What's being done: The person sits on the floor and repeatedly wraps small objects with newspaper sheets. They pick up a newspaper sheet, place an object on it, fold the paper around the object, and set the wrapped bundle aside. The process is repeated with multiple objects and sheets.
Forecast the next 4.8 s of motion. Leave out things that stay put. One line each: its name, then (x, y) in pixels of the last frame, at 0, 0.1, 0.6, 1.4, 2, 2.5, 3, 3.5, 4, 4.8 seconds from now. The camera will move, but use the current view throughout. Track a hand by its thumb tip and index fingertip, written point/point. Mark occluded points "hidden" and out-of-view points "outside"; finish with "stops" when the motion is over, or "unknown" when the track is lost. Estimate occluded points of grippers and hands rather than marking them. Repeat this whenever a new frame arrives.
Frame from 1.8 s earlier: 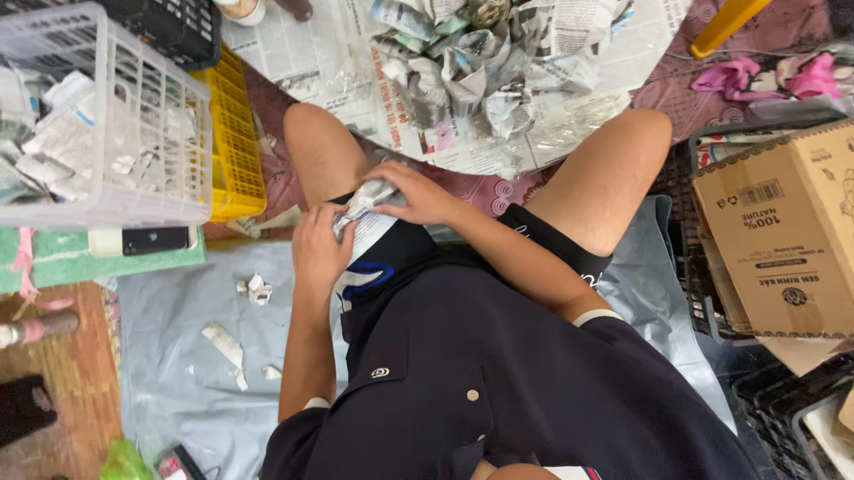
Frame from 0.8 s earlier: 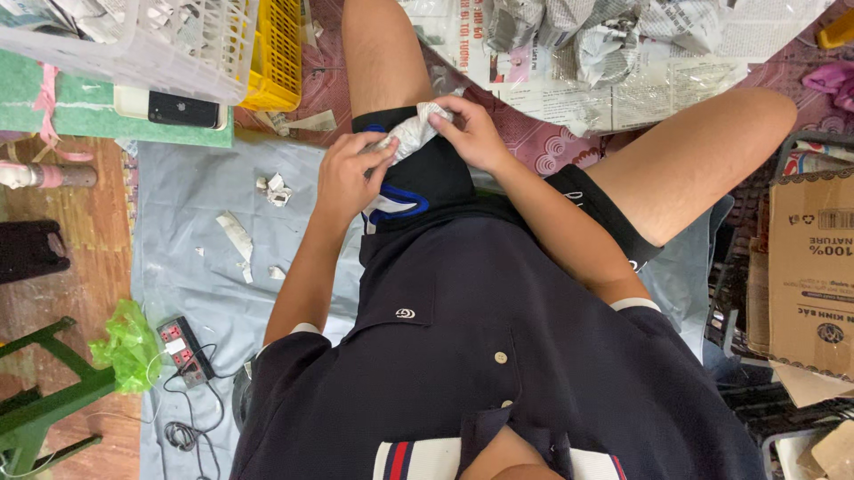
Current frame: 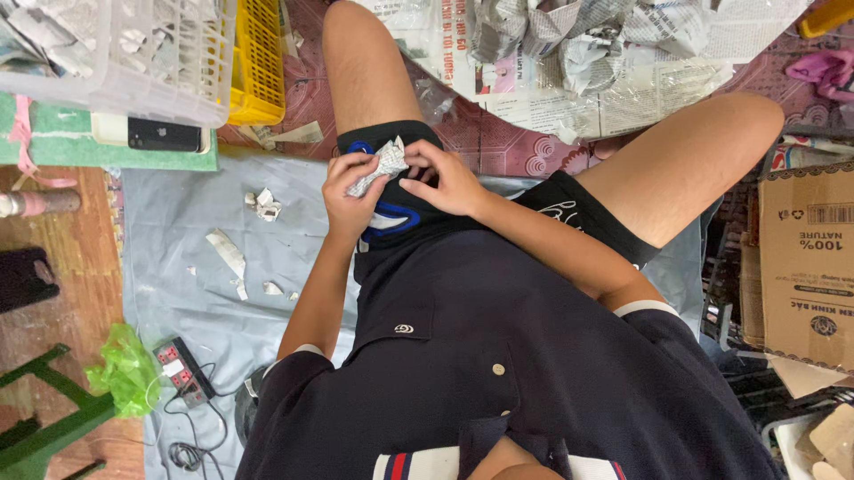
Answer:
small newspaper-wrapped bundle: (380, 167) (379, 168) (388, 158) outside hidden hidden hidden hidden hidden hidden
newspaper sheet with blue 'Ngoc Linh' headline: hidden hidden hidden hidden hidden hidden (93, 10) outside outside (505, 113)
left hand: (385, 179)/(376, 163) (386, 178)/(376, 162) (374, 179)/(376, 154) outside (419, 1)/outside outside (195, 17)/(190, 15) outside outside (519, 97)/(510, 76)
right hand: (405, 183)/(405, 158) (402, 188)/(404, 161) (408, 185)/(408, 148) (533, 69)/(534, 43) (452, 121)/(442, 98) (308, 139)/(280, 107) (296, 137)/(277, 110) (316, 125)/(298, 107) (370, 135)/(353, 104) (512, 130)/(512, 97)

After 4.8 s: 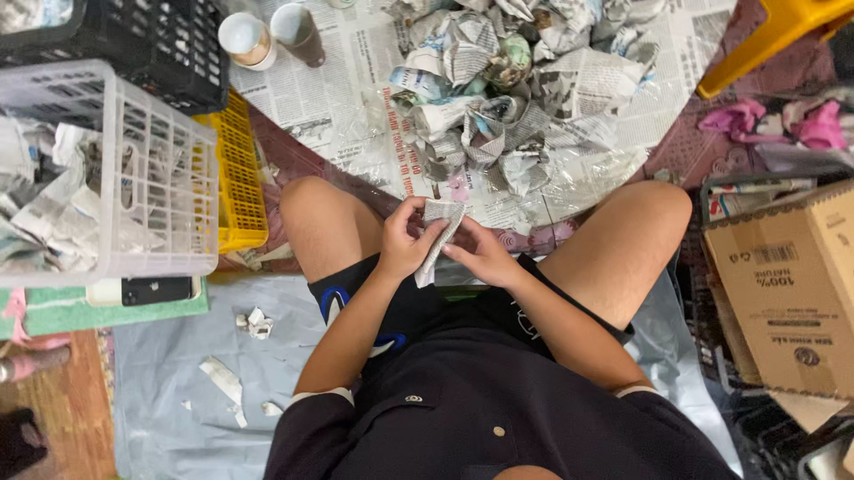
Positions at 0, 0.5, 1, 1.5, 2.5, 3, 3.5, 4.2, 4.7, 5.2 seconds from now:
newspaper sheet with blue 'Ngoc Linh' headline: (438, 237) (438, 224) (431, 237) (424, 229) (421, 212) (364, 272) (374, 282) (351, 271) (351, 275) (340, 272)
left hand: (446, 225)/(435, 210) (408, 211)/(411, 208) (400, 206)/(406, 190) (406, 203)/(407, 191) (376, 218)/(375, 209) (279, 240)/(274, 232) (320, 265)/(286, 252) (382, 285)/(379, 256) (376, 261)/(341, 216) (379, 265)/(358, 224)
right hand: (447, 249)/(441, 222) (463, 224)/(469, 219) (449, 263)/(437, 239) (447, 237)/(451, 227) (487, 206)/(493, 201) (429, 206)/(436, 199) (403, 226)/(412, 222) (403, 260)/(394, 230) (352, 208)/(336, 177) (238, 110)/(225, 96)

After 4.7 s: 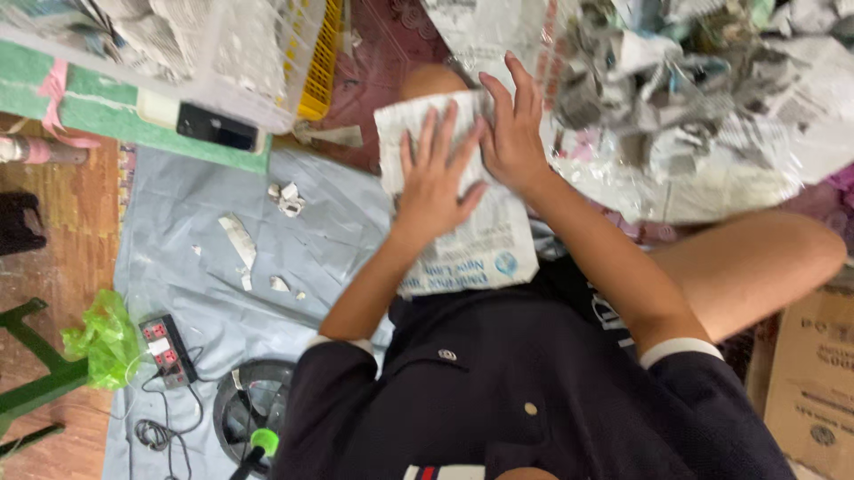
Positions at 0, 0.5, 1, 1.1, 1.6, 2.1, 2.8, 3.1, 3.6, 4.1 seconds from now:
newspaper sheet with blue 'Ngoc Linh' headline: (456, 193) (452, 191) (450, 192) (452, 193) (446, 205) (439, 198) (445, 219) (456, 220) (471, 229) (450, 238)
white cup with orange pattern: hidden hidden outside outside (333, 15) (454, 173) (456, 208) (453, 212) (459, 230) hidden
left hand: (485, 188)/(476, 124) (488, 193)/(489, 140) (487, 196)/(489, 150) (486, 195)/(486, 149) (480, 183)/(470, 138) (478, 269)/(483, 229) (403, 151)/(400, 148) (412, 199)/(418, 187) (458, 248)/(447, 218) (455, 246)/(442, 220)
right hand: (479, 120)/(483, 76) outside outside outside (350, 111)/(365, 75) (463, 199)/(475, 176) (464, 238)/(469, 225) (463, 241)/(466, 227) (497, 197)/(529, 180) (478, 208)/(473, 202)

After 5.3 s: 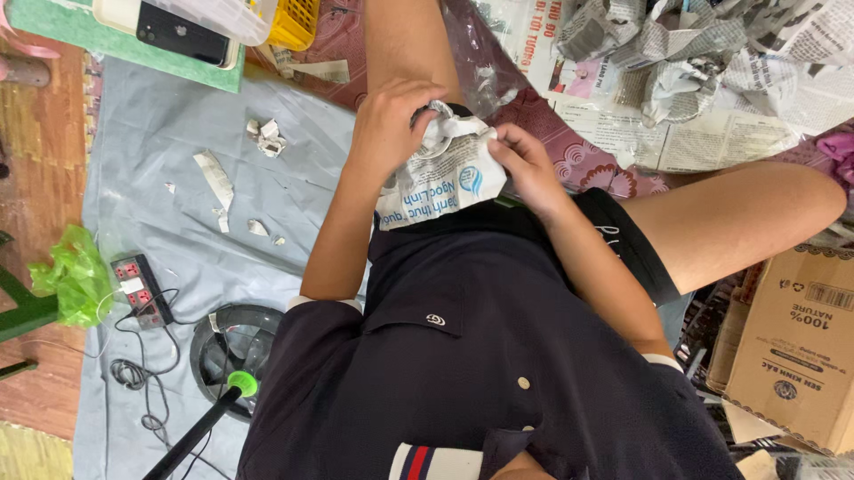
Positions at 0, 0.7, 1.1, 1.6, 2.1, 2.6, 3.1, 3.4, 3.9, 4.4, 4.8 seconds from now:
newspaper sheet with blue 'Ngoc Linh' headline: (440, 167) (419, 164) (427, 157) (420, 158) (443, 146) (432, 165) (429, 162) (442, 160) (526, 187) (555, 129) outside
left hand: (433, 115)/(440, 92) (422, 130)/(446, 104) (428, 112)/(450, 93) (362, 165)/(382, 134) (423, 166)/(419, 158) (426, 157)/(423, 138) (415, 146)/(404, 118) (441, 185)/(430, 140) (505, 206)/(495, 184) (522, 154)/(514, 133) outside
right hand: (492, 144)/(488, 148) (455, 163)/(436, 135) (439, 178)/(440, 142) (444, 176)/(441, 138) (465, 163)/(461, 140) (446, 194)/(443, 174) (444, 190)/(440, 174) (455, 179)/(451, 163) (534, 175)/(524, 170) (595, 120)/(541, 118) (622, 97)/(579, 69)

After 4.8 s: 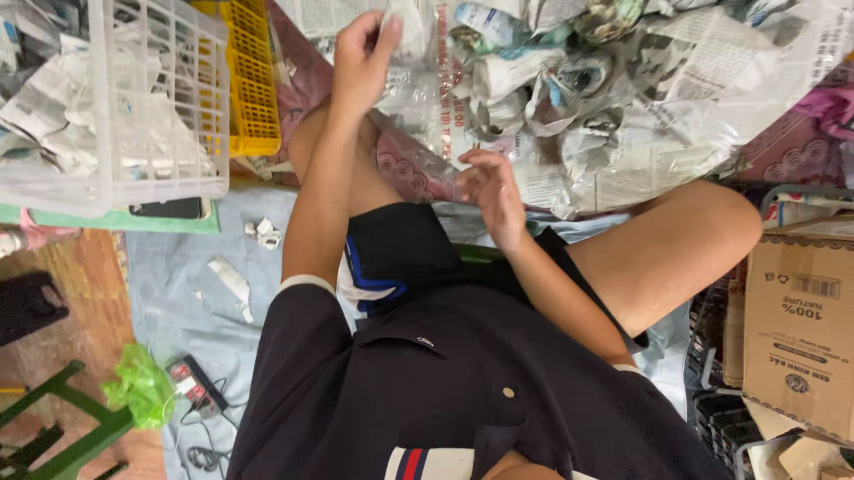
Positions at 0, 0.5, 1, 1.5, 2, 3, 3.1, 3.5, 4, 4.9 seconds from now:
newspaper sheet with blue 'Ngoc Linh' headline: (404, 29) outside outside stops
newspaper sheet with blue 'Buoc chuyen sang tao' headline: hidden hidden hidden (93, 153) (140, 135) (221, 181) (316, 187) (387, 210) (378, 236) (369, 209)
left hand: (402, 26)/(389, 46) (440, 31)/(445, 0) (333, 188)/(339, 172) (25, 74)/(13, 60) (118, 105)/(111, 119) (314, 257)/(318, 242) (375, 260)/(380, 247) (438, 290)/(444, 269) (359, 242)/(316, 217) (284, 228)/(279, 228)
right hand: (509, 188)/(474, 161) (480, 197)/(452, 186) (404, 240)/(386, 221) (310, 308)/(270, 271) (315, 300)/(283, 261) (396, 238)/(382, 171) (405, 239)/(404, 166) (454, 200)/(436, 178) (426, 197)/(414, 196) (452, 178)/(439, 174)

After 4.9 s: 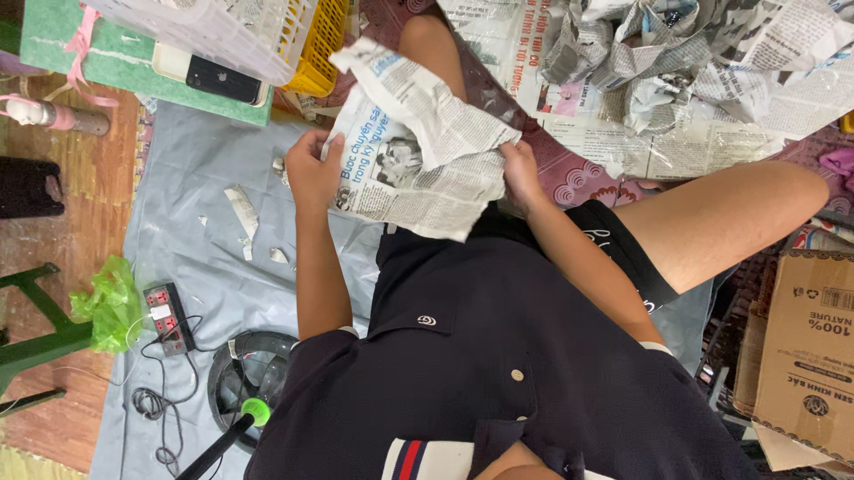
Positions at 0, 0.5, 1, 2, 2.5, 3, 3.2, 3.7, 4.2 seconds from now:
newspaper sheet with blue 'Buoc chuyen sang tao' headline: (416, 149) (379, 164) (400, 146) (373, 112) (393, 96) (382, 100) (379, 98) (382, 107) (384, 106)
white cup with teal interior: hidden hidden hidden hidden hidden hidden outside (376, 59) (386, 90)
left hand: (341, 134)/(336, 136) (415, 134)/(409, 108) (451, 144)/(442, 99) (432, 121)/(448, 82) (479, 133)/(463, 82) (470, 133)/(459, 90) (465, 125)/(458, 90) (449, 178)/(450, 153) (331, 101)/(289, 82)
right hand: (500, 140)/(487, 136) (461, 182)/(454, 161) (496, 125)/(500, 124) (481, 104)/(495, 67) outside outside outside (406, 123)/(409, 111) (413, 145)/(417, 135)

